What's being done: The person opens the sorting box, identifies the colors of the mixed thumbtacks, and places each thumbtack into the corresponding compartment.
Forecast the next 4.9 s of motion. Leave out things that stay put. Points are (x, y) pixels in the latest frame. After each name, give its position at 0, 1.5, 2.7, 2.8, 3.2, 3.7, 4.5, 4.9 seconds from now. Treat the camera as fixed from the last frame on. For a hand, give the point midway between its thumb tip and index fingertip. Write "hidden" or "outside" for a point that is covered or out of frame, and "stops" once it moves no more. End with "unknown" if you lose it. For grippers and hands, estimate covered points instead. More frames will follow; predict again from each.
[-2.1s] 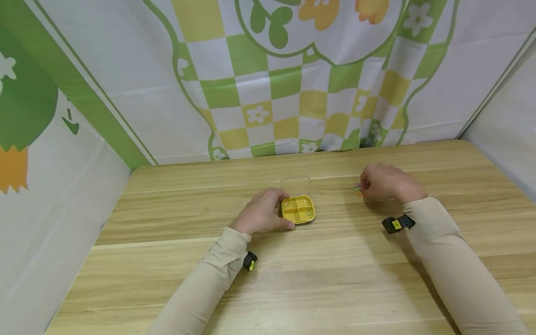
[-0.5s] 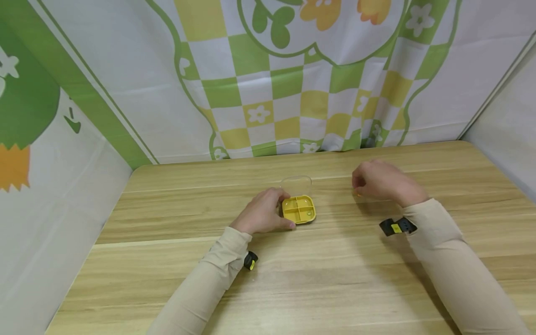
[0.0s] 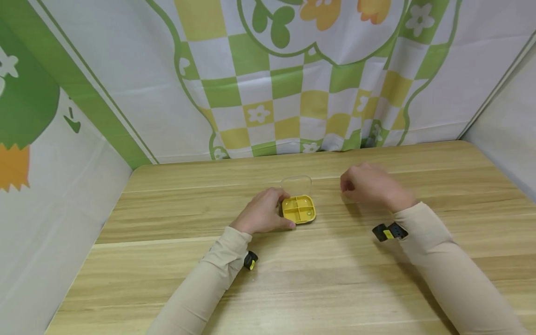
orange thumbtack: (343, 195) (314, 202) (308, 203) stops
right hand: (338, 193) (305, 202) (302, 200) (302, 199) (302, 199) (308, 197) (331, 189) (338, 189)

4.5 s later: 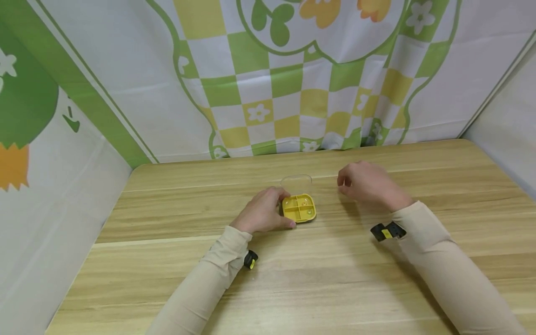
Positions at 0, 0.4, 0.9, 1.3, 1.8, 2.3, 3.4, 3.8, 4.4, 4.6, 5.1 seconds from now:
orange thumbtack: (359, 193) (359, 193) (359, 193) (359, 193) (360, 193) (359, 193) (354, 193) (348, 192) (336, 192) (331, 193) (324, 196)
right hand: (331, 188) (338, 188) (346, 189) (352, 190) (352, 191) (354, 192) (350, 192) (342, 190) (329, 191) (325, 192) (317, 195)

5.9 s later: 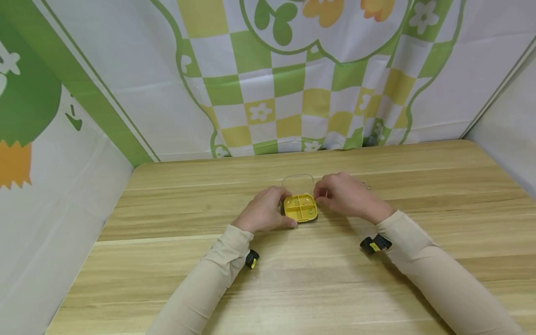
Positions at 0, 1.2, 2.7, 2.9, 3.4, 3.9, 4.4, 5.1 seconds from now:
right hand: (308, 199) (303, 201) (317, 190) (325, 186) (339, 177) (353, 181) (357, 185) (352, 185)

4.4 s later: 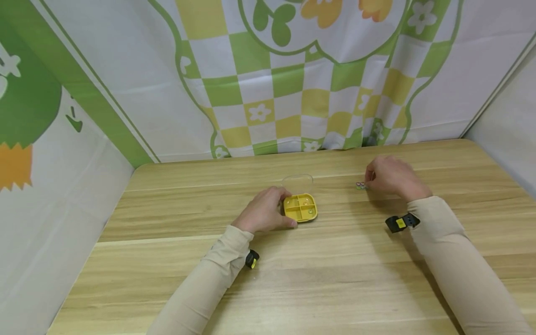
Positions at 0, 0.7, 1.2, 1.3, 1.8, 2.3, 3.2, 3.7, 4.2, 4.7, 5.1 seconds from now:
green thumbtack: (359, 187) (359, 187) (359, 188) (358, 188) (357, 188) (353, 188) (339, 190) (328, 196) (317, 202) (312, 205) (310, 207)
right hand: (356, 184) (352, 184) (350, 187) (350, 187) (349, 186) (346, 186) (333, 189) (321, 196) (310, 202) (304, 207) (303, 207)

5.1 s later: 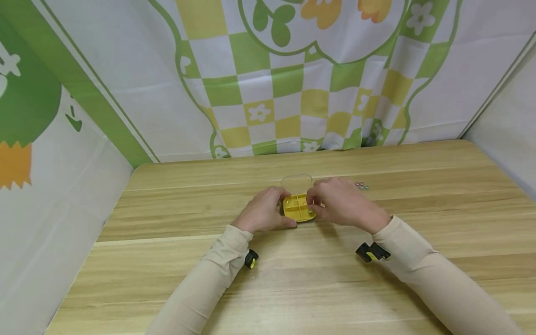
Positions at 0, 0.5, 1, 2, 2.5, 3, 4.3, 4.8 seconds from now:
right hand: (303, 207) (301, 211) (303, 213) (303, 212) (303, 212) (310, 205) (342, 181) (349, 182)

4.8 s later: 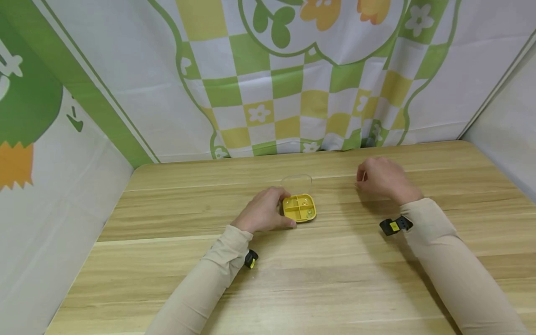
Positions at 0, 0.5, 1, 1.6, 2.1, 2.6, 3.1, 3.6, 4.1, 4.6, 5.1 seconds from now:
gray thumbtack: (361, 188) (361, 188) (361, 188) (361, 187) (356, 186) (348, 187) (341, 189) (334, 192) (323, 198) (312, 199) (301, 204)
right hand: (348, 183) (349, 186) (351, 188) (352, 187) (348, 186) (341, 187) (334, 189) (328, 192) (318, 199) (308, 201) (298, 204)

